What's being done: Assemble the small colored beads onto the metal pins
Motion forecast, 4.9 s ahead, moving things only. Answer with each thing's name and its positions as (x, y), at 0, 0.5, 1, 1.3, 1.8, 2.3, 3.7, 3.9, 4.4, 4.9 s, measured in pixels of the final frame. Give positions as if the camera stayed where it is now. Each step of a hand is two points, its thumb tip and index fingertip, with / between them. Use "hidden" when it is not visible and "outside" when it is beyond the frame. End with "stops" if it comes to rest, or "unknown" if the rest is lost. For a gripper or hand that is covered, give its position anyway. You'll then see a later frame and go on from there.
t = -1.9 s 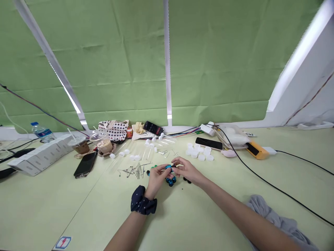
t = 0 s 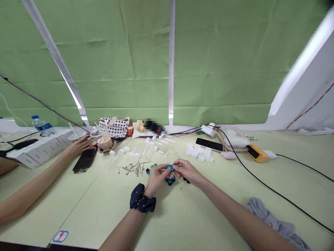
shiny blue bead: (170, 167) (170, 167) (169, 167) (160, 161) (150, 161) (152, 165) (155, 164) stops
left hand: (172, 168)/(172, 166) (171, 168)/(172, 166) (172, 168)/(172, 166) (163, 162)/(162, 159) (151, 163)/(153, 160) (153, 166)/(155, 162) (169, 167)/(172, 167) (170, 167)/(173, 166) (173, 170)/(172, 162) (173, 169)/(171, 164)
right hand: (173, 166)/(174, 167) (175, 161)/(173, 168) (173, 168)/(174, 166) (178, 165)/(181, 166) (188, 167)/(185, 168) (190, 168)/(186, 170) (171, 173)/(170, 166) (172, 169)/(171, 165) (173, 166)/(173, 163) (173, 166)/(172, 164)

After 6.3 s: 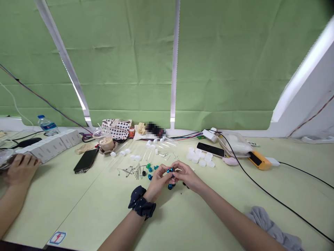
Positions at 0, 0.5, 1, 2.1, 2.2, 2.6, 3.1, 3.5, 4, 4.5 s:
right hand: (174, 173)/(173, 169) (173, 171)/(172, 167) (172, 173)/(173, 169) (174, 169)/(173, 170) (172, 173)/(172, 167) (174, 172)/(172, 168) (174, 171)/(174, 168) (174, 172)/(173, 167) (173, 170)/(173, 168) (174, 167)/(173, 169)

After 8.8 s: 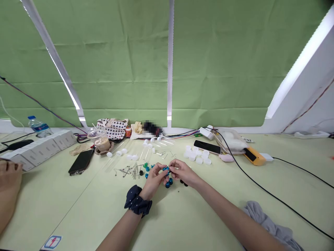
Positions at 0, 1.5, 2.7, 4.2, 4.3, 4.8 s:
shiny blue bead: (166, 169) (155, 164) (152, 166) hidden hidden hidden
shiny blue bead: hidden (170, 181) (170, 181) (168, 171) stops
left hand: (168, 170)/(166, 169) (160, 165)/(158, 164) (153, 168)/(155, 167) (168, 171)/(170, 170) stops
right hand: (170, 167)/(170, 168) (171, 166)/(172, 170) (192, 167)/(191, 167) (169, 170)/(170, 168) stops

